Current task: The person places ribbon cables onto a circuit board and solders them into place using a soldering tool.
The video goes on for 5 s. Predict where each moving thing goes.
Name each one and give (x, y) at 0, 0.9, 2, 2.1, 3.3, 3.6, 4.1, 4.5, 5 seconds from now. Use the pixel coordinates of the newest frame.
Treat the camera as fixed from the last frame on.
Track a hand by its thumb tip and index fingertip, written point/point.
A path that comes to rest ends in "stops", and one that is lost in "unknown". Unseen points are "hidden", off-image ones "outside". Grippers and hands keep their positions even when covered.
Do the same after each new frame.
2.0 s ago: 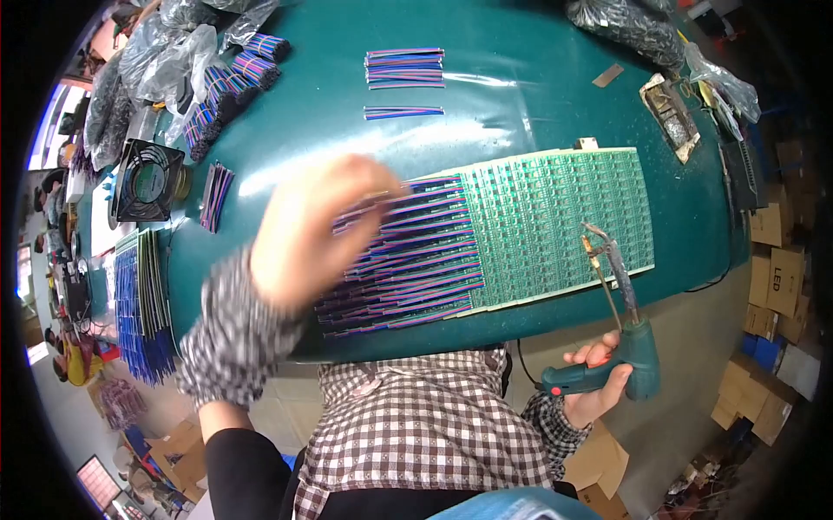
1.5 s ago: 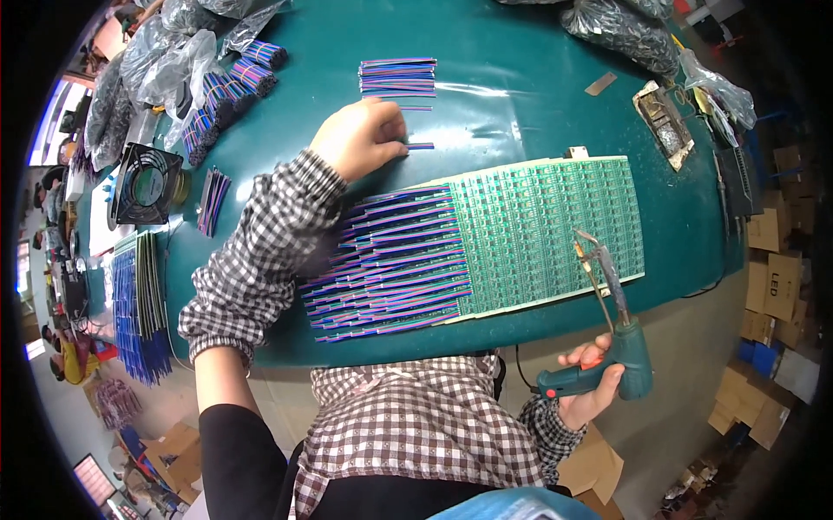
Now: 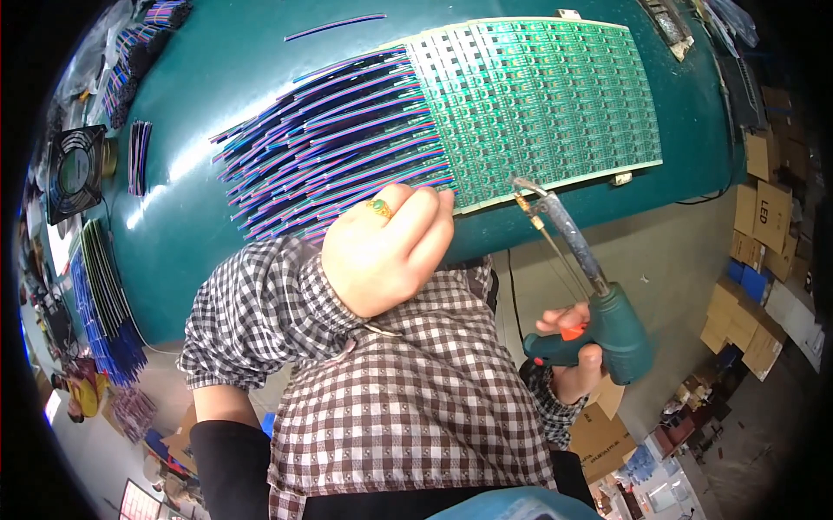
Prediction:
green soldering gun: (608, 299) (574, 301) (563, 297) stops
left hand: (422, 235)/(444, 195) (436, 221)/(439, 205) (429, 234)/(435, 214) (429, 234)/(435, 213) (425, 233)/(436, 206) (424, 234)/(436, 206) (418, 220)/(439, 197) stops
right hand: (594, 354)/(575, 300) (545, 359)/(550, 302) (520, 352)/(549, 302) (522, 350)/(550, 302) (515, 355)/(547, 301) (515, 353)/(547, 302) (521, 355)/(547, 305) (538, 354)/(541, 303) (536, 349)/(540, 300)

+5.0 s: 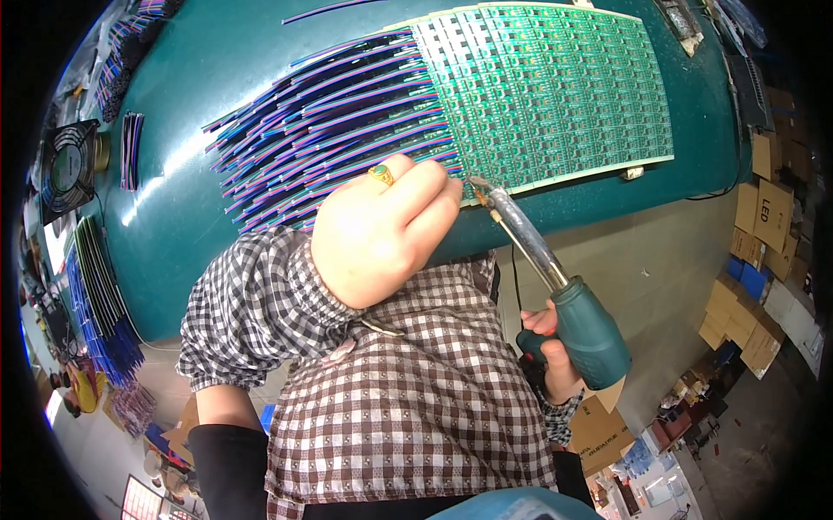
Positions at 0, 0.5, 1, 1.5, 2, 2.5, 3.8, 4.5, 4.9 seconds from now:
green soldering gun: (570, 292) (577, 294) (574, 298) (573, 296) (570, 294) (578, 294) (569, 296) (619, 279) (666, 234)
right hand: (545, 348)/(548, 296) (547, 353)/(552, 297) (547, 355)/(548, 303) (546, 352)/(549, 301) (546, 348)/(548, 300) (549, 353)/(553, 298) (529, 351)/(555, 303) (602, 344)/(580, 279) (660, 288)/(628, 232)

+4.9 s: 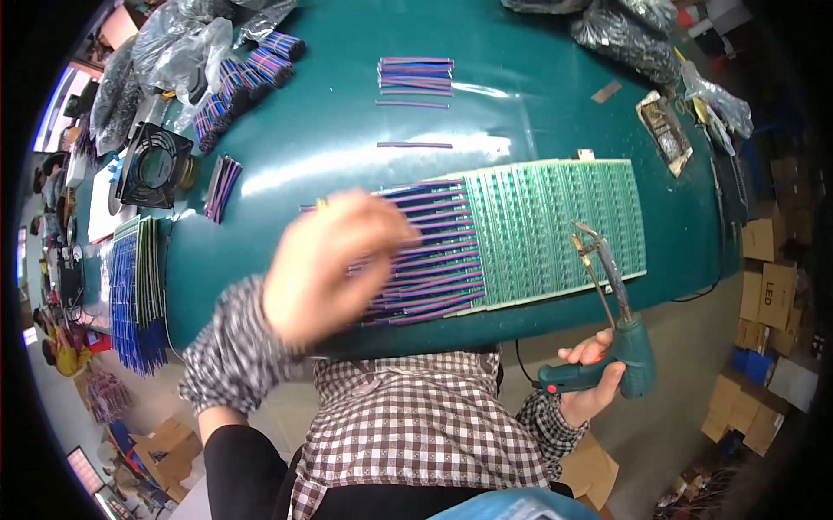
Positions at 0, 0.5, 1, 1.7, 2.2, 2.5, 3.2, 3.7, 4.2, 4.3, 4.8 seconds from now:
green soldering gun: (630, 329) (624, 322) (621, 348) (570, 384) (556, 384) stops
multicolored ribbon cable: (414, 144) (433, 145) (487, 297) stops
left hand: (387, 256)/(412, 233) (426, 147)/(419, 136) (445, 306)/(477, 289) (449, 319)/(475, 298) (450, 319)/(474, 299) (454, 322)/(473, 299) (449, 323)/(472, 299) (453, 321)/(473, 298) stops
right hand: (622, 369)/(601, 330) (619, 361)/(597, 327) (612, 394)/(593, 352) (544, 426)/(547, 385) (526, 424)/(536, 392) (519, 423)/(538, 390) (532, 421)/(542, 385) (528, 423)/(537, 384) (532, 423)/(539, 384) stops

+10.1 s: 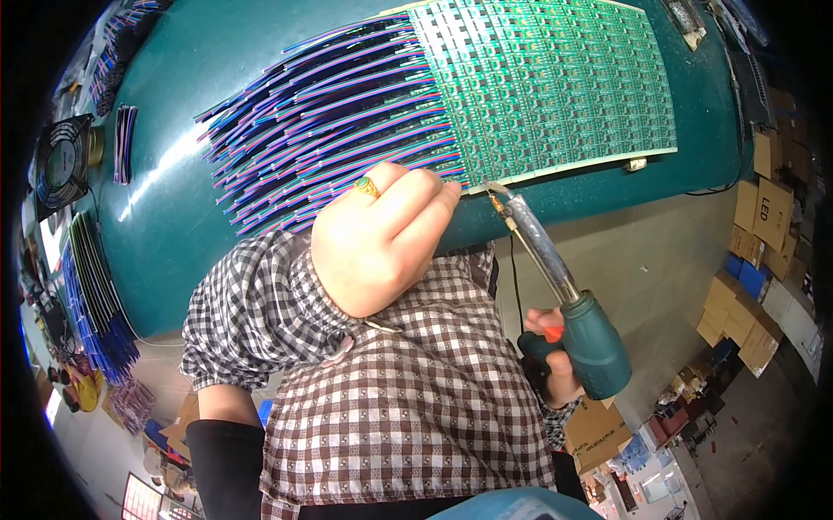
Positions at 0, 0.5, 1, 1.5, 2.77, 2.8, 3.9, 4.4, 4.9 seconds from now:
green soldering gun: (579, 305) (576, 305) (573, 303) (584, 303) (666, 241) (670, 240) (735, 226) (780, 164) hidden
multicolored ribbon cable: (465, 190) (464, 190) (464, 189) (463, 188) (402, 212) (400, 211) hidden hidden hidden
left hand: (423, 214)/(452, 186) (420, 214)/(450, 185) (421, 219)/(452, 185) (421, 216)/(453, 182) (335, 254)/(365, 218) (323, 256)/(353, 222) (344, 15)/(334, 9) (380, 14)/(389, 2) (322, 10)/outside
right hand: (549, 358)/(555, 300) (550, 365)/(553, 303) (546, 361)/(548, 301) (561, 366)/(559, 303) (667, 304)/(624, 241) (670, 302)/(627, 240) (733, 256)/(712, 224) (767, 171)/(762, 157) unknown

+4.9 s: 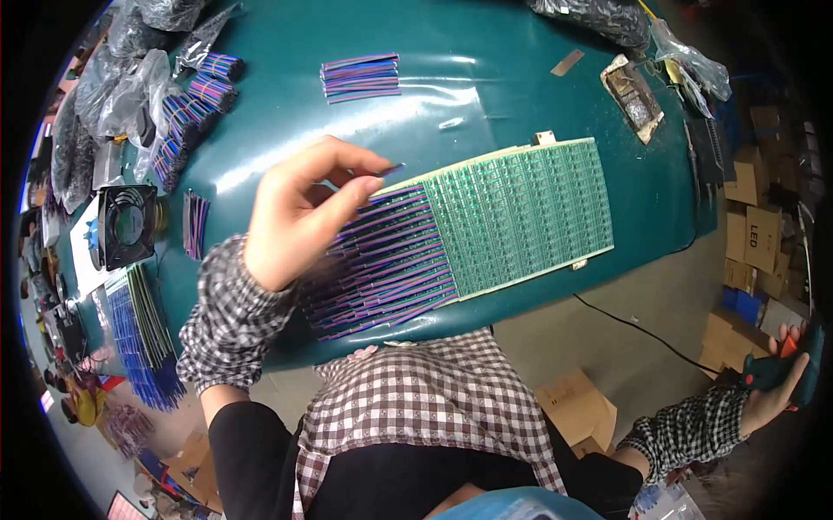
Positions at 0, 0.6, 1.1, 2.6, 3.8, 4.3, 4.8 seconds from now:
green soldering gun: hidden (627, 236) (591, 257) (542, 272) (542, 274) stops
multicolored ribbon cable: (377, 174) (438, 169) (439, 177) stops
left hand: (373, 187)/(382, 171) (408, 206)/(434, 176) (415, 221)/(436, 189) (419, 215)/(432, 193) stops
right hand: (800, 354)/(798, 325) (627, 274)/(603, 243) (586, 300)/(573, 264) (508, 321)/(533, 281) (508, 326)/(532, 284) stops

